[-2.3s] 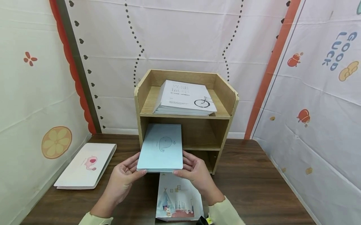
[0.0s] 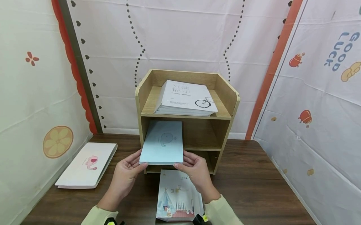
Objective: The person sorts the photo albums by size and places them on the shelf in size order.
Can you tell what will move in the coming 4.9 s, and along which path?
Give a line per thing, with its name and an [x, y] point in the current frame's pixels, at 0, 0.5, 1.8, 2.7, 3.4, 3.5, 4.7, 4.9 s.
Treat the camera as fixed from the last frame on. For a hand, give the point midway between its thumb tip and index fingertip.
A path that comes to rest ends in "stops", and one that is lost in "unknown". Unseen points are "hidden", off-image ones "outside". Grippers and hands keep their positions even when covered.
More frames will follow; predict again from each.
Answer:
light blue photo album with whale drawing: [163, 142] [163, 141] [164, 138] [164, 137] [164, 136] stops

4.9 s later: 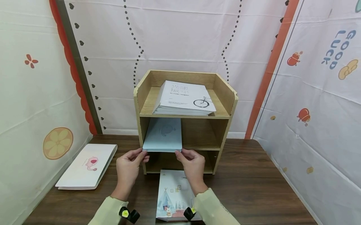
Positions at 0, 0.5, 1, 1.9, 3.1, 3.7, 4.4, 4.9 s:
left hand: [142, 151] [142, 151] [142, 150] [142, 149] [142, 152] [138, 158] [124, 162] [108, 162]
right hand: [175, 152] [175, 153] [176, 151] [176, 151] [174, 152] [168, 158] [157, 164] [148, 166]

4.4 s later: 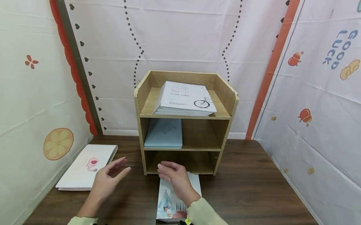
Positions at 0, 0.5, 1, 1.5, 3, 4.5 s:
left hand: [125, 163] [108, 163] [95, 165] [87, 166] [71, 172] [67, 174]
right hand: [158, 165] [149, 167] [139, 169] [134, 171] [110, 174] [104, 170]

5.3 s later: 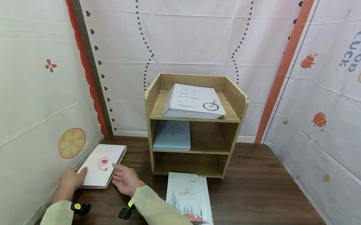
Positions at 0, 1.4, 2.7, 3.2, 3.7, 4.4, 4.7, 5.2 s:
white photo album with pink elephant: [101, 166] [103, 165] [106, 168] [106, 167] [109, 171] [118, 176] [121, 178] [124, 183]
left hand: [77, 171] [80, 171] [87, 176] [86, 177] [88, 182] [96, 189] [97, 191] [100, 196]
right hand: [111, 169] [114, 163] [116, 167] [118, 167] [122, 169] [134, 175] [138, 178] [143, 183]

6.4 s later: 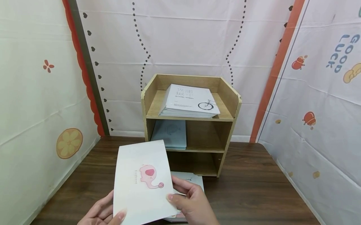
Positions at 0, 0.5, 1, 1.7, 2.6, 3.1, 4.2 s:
white photo album with pink elephant: [144, 182] [163, 178] [177, 172] [196, 165] [210, 161] [211, 161] [210, 157]
left hand: [117, 198] [139, 192] [154, 186] [176, 175] [191, 171] [193, 170] [192, 165]
right hand: [165, 187] [184, 183] [197, 179] [214, 175] [229, 171] [229, 171] [227, 166]

